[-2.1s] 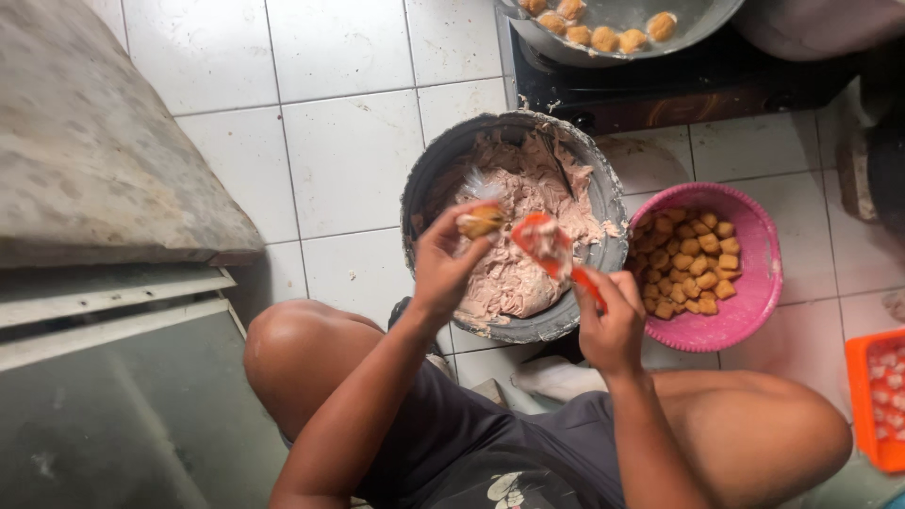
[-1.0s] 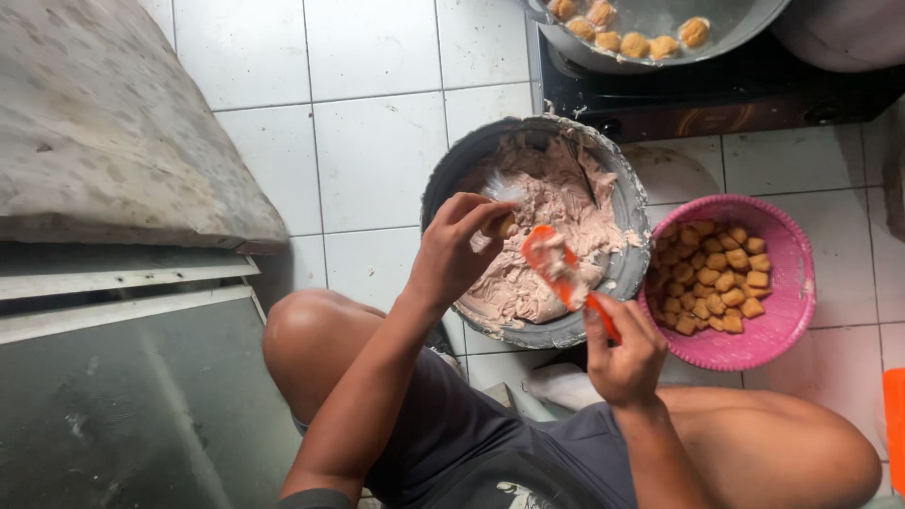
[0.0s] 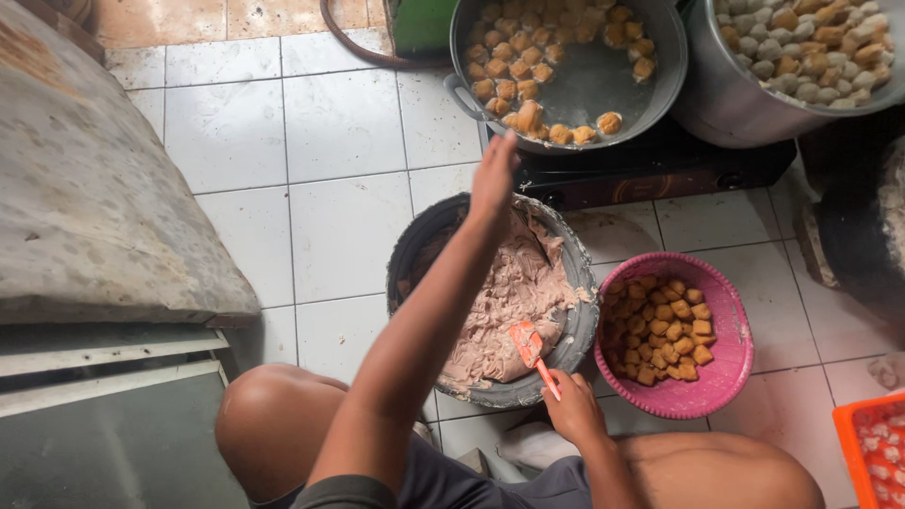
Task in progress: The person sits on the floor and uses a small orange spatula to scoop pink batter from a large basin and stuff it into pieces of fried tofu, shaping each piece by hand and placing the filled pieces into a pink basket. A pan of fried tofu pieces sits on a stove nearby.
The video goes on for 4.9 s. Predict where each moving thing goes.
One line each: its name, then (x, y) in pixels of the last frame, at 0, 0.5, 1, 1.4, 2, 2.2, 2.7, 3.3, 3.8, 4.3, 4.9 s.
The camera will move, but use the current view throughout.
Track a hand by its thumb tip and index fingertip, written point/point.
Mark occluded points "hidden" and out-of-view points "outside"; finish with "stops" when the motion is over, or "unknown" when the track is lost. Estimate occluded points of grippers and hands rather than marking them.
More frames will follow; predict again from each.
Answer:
small orange spatula: (534, 355) (538, 359) (538, 359) (538, 359) (532, 358) (521, 345) (548, 351) (562, 308) (539, 309) (540, 314) (525, 338)
fried tofu piece: hidden hidden hidden (637, 344) (509, 346) (448, 315) (383, 303) (410, 303) (469, 337) (514, 355) (481, 303)
left hand: (516, 135)/(506, 133) (463, 316)/(475, 303) (465, 328)/(477, 319) (477, 325)/(489, 316) (517, 341)/(522, 327) (457, 304)/(464, 297) (368, 282)/(378, 287) (411, 295)/(407, 289) (462, 325)/(469, 327) (508, 360)/(511, 354) (475, 313)/(479, 307)
right hand: (545, 390)/(550, 373) (611, 329)/(627, 324) (591, 349)/(597, 344) (627, 338)/(648, 341) (512, 365)/(519, 353) (525, 352)/(528, 336) (557, 372)/(566, 367) (555, 306)/(547, 306) (534, 336)/(529, 336) (523, 351)/(525, 348) (533, 366)/(512, 359)

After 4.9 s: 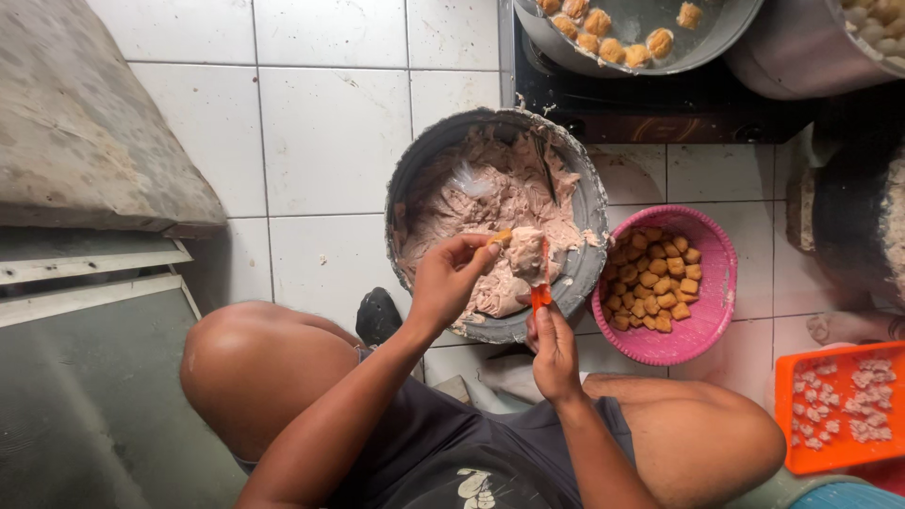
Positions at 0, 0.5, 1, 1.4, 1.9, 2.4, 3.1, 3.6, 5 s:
small orange spatula: (537, 281) (566, 281) (566, 292) (536, 290) (528, 306) (527, 317) (527, 317) (527, 317) (551, 282)
fried tofu piece: (499, 240) (515, 264) (474, 225) (489, 253) (518, 228) hidden hidden hidden hidden
left hand: (493, 252)/(495, 245) (512, 282)/(511, 243) (468, 249)/(478, 203) (489, 272)/(496, 219) (529, 230)/(527, 221) (490, 218)/(462, 193) (478, 270)/(472, 247) (480, 270)/(484, 251) (436, 211)/(450, 199)
right hand: (544, 311)/(519, 301) (576, 303)/(581, 285) (575, 309)/(577, 296) (543, 313)/(536, 305) (528, 333)/(538, 316) (591, 281)/(593, 272) (584, 288)/(578, 297) (587, 294)/(593, 296) (562, 300)/(559, 294)

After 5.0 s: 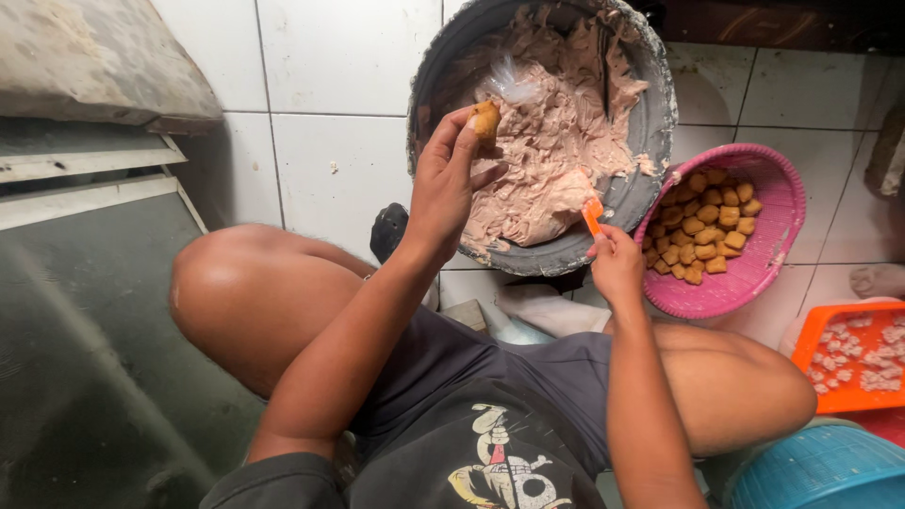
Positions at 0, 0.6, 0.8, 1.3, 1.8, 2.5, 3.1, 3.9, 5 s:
small orange spatula: (588, 212) (560, 221) (589, 200) (628, 176) (622, 181) (575, 235) (610, 229) (635, 231) (599, 214)
fried tofu piece: (485, 122) (463, 119) (526, 199) (574, 234) (573, 211) (562, 187) (575, 210) (551, 190) (555, 217)
left hand: (473, 122)/(491, 106) (450, 125)/(465, 110) (525, 192)/(523, 191) (573, 224)/(570, 231) (555, 203)/(558, 206) (540, 182)/(539, 176) (563, 219)/(559, 148) (554, 200)/(566, 174) (538, 216)/(548, 202)
right hand: (598, 234)/(595, 226) (570, 252)/(557, 244) (574, 241)/(568, 240) (591, 224)/(598, 217) (598, 216)/(595, 216) (588, 258)/(587, 244) (610, 252)/(616, 236) (637, 263)/(610, 255) (557, 229)/(571, 216)

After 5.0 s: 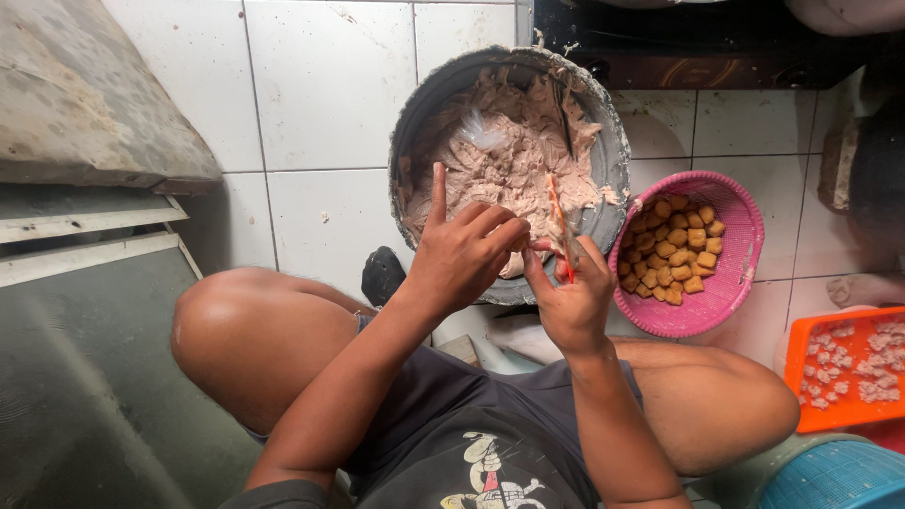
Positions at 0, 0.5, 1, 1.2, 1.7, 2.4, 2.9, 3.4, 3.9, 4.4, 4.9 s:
small orange spatula: (561, 236) (591, 246) (585, 277) (594, 275) (635, 275) (543, 272) (540, 282) stops
fried tofu piece: (525, 243) (496, 203) (477, 186) (478, 187) (475, 187) (547, 159) hidden hidden hidden hidden hidden
left hand: (510, 243)/(517, 230) (507, 217)/(501, 189) (491, 197)/(479, 174) (491, 198)/(480, 174) (488, 197)/(480, 179) (557, 158)/(561, 155) (517, 126)/(523, 103) (465, 221)/(476, 207) (480, 234)/(492, 226) (497, 235)/(510, 227) (548, 251)/(550, 238)
right hand: (527, 253)/(539, 240) (550, 270)/(552, 269) (530, 291)/(545, 296) (532, 285)/(561, 288) (569, 305)/(595, 290) (534, 307)/(545, 280) (568, 277)/(574, 261) (602, 246)/(586, 253) (599, 255)/(595, 258) (632, 255)/(637, 253) (548, 290)/(546, 265)

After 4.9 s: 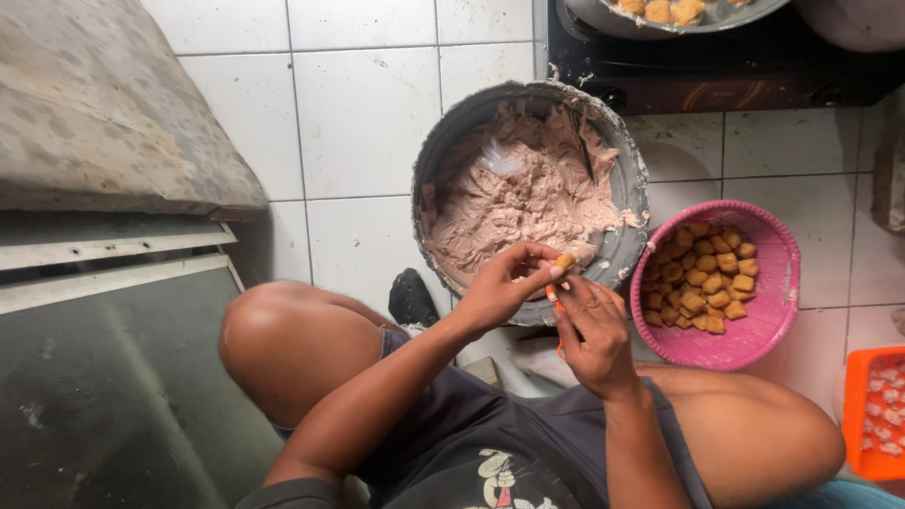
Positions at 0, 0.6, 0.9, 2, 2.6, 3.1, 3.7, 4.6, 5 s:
small orange spatula: (553, 297) (553, 297) (553, 297) (502, 297) (463, 219) (434, 228) (532, 232) (558, 238) (551, 253)
fried tofu piece: (563, 263) (556, 281) (564, 288) (436, 181) (400, 180) (403, 183) (487, 201) (512, 228) (496, 233)
left hand: (558, 272)/(561, 259) (547, 293)/(547, 283) (552, 289)/(553, 282) (423, 194)/(437, 176) (390, 189)/(403, 173) (392, 189)/(406, 175) (478, 207)/(491, 187) (506, 248)/(514, 206) (518, 246)/(506, 224)
right hand: (559, 310)/(555, 285) (551, 300)/(567, 276) (580, 290)/(574, 283) (524, 308)/(519, 301) (475, 238)/(472, 219) (438, 247)/(430, 229) (542, 271)/(525, 252) (567, 267)/(571, 239) (575, 279)/(577, 256)

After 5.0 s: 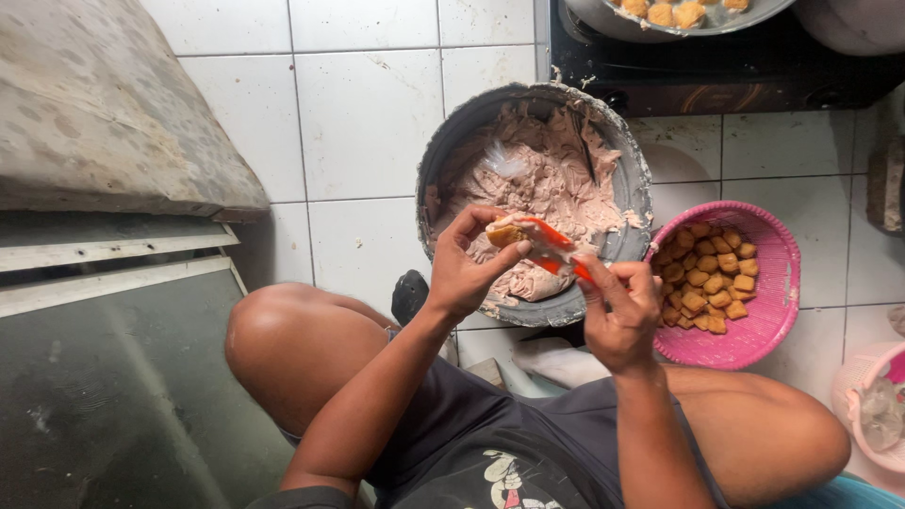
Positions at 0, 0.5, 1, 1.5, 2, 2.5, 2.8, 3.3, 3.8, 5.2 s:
small orange spatula: (560, 253) (539, 282) (559, 287) (561, 293) (563, 296) (563, 296) (563, 296) (563, 296) (552, 280) (583, 229)
fried tofu piece: hidden hidden hidden hidden hidden hidden hidden (572, 285) (514, 209) (548, 257)
left hand: (526, 245)/(514, 224) (505, 248)/(505, 229) (509, 237)/(503, 226) (570, 9)/(550, 2) (451, 190)/(462, 175) (512, 248)/(514, 264) (512, 243)/(511, 258) (579, 298)/(593, 267) (495, 206)/(509, 182) (543, 256)/(544, 242)
right hand: (583, 279)/(585, 256) (570, 305)/(570, 281) (570, 313)/(575, 292) (582, 321)/(584, 298) (616, 280)/(617, 283) (627, 263)/(650, 245) (647, 277)/(652, 274) (592, 282)/(588, 273) (566, 294)/(578, 295) (564, 265)/(560, 257)

